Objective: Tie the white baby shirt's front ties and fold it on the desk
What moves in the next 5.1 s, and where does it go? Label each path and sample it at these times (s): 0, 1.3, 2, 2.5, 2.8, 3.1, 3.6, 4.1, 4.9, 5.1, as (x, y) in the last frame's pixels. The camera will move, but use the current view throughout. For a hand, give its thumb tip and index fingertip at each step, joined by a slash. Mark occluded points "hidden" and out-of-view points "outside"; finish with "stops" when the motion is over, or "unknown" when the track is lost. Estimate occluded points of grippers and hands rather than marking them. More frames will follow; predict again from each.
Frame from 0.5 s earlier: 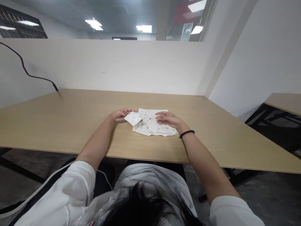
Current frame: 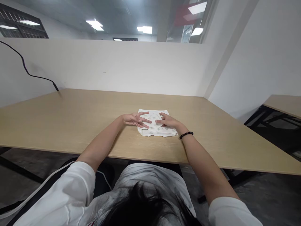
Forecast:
white patterned baby shirt: (154, 123) (154, 123) (154, 118) (154, 117) (155, 116) (155, 122) stops
left hand: (141, 123)/(150, 115) (139, 137)/(141, 132) (145, 120)/(144, 120) (145, 120)/(147, 118) (144, 113)/(147, 113) (145, 113)/(145, 115) (142, 117)/(142, 111) (146, 117)/(146, 109) (137, 115)/(137, 116) (139, 116)/(139, 117)
right hand: (155, 122)/(156, 116) (169, 139)/(169, 133) (166, 121)/(167, 121) (169, 124)/(167, 124) (169, 116)/(167, 112) (167, 116)/(169, 115) (170, 120)/(170, 113) (167, 119)/(166, 111) (169, 114)/(169, 115) (170, 118)/(170, 119)

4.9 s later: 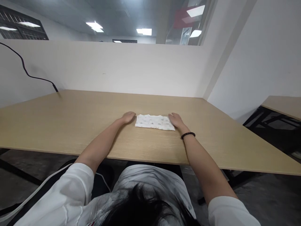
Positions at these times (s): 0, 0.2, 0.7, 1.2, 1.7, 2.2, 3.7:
left hand: (136, 116)/(137, 117) (139, 117)/(138, 118) (140, 115)/(139, 115) (140, 116)/(139, 113) (139, 118)/(138, 118) (140, 112)/(139, 112) (144, 118)/(142, 115)

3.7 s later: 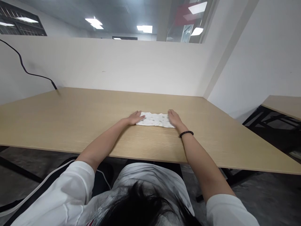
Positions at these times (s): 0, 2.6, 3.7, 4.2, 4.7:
white patterned baby shirt: (155, 120) (157, 121) (154, 124) (155, 128) (154, 129)
left hand: (145, 117)/(142, 113) (146, 116)/(144, 114) (154, 122)/(149, 122) (153, 122)/(153, 115) (147, 120)/(142, 117)

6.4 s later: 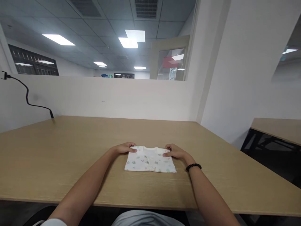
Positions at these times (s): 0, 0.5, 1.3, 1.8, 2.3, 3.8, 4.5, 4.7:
white patterned baby shirt: (150, 159) (149, 160) (149, 173) (146, 189) outside outside outside outside
left hand: (138, 152)/(137, 151) (136, 149)/(136, 150) (139, 168)/(136, 160) (154, 219)/(155, 179) unknown
right hand: (163, 157)/(167, 154) (165, 150)/(164, 152) (162, 168)/(163, 162) (156, 192)/(151, 182) outside (166, 225)/outside unknown

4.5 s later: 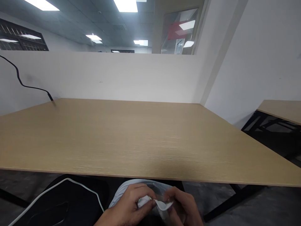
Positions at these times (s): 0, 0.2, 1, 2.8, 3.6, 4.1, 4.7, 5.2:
white patterned baby shirt: (158, 208) (162, 209) (158, 207) (162, 214) (152, 208) (156, 209) (172, 171) (156, 160)
left hand: (156, 205)/(157, 204) (158, 225)/(155, 210) (151, 209)/(156, 208) outside/(158, 225) (132, 199)/(132, 200) (119, 197)/(118, 193) (132, 121)/(120, 127) (132, 136)/(126, 135)

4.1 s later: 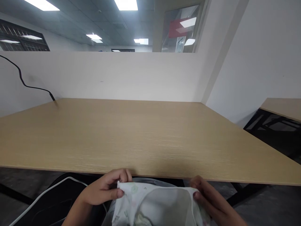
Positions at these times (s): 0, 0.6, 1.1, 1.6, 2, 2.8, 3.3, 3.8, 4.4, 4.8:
white patterned baby shirt: (158, 206) (174, 169) (157, 158) (155, 153) stops
left hand: (122, 194)/(120, 190) (133, 120)/(122, 126) (134, 135)/(127, 134) (124, 134)/(119, 131) (151, 139)/(153, 132) (148, 136)/(150, 136) (151, 139)/(151, 140) (151, 138)/(150, 138) (152, 136)/(151, 136) (151, 136)/(151, 136)
right hand: (194, 192)/(192, 196) (202, 125)/(205, 125) (170, 134)/(171, 136) (166, 127)/(168, 129) (164, 133)/(168, 134) (167, 140)/(170, 137) (159, 137)/(162, 134) (154, 137)/(158, 136) (154, 137)/(154, 136) (153, 138)/(154, 136)

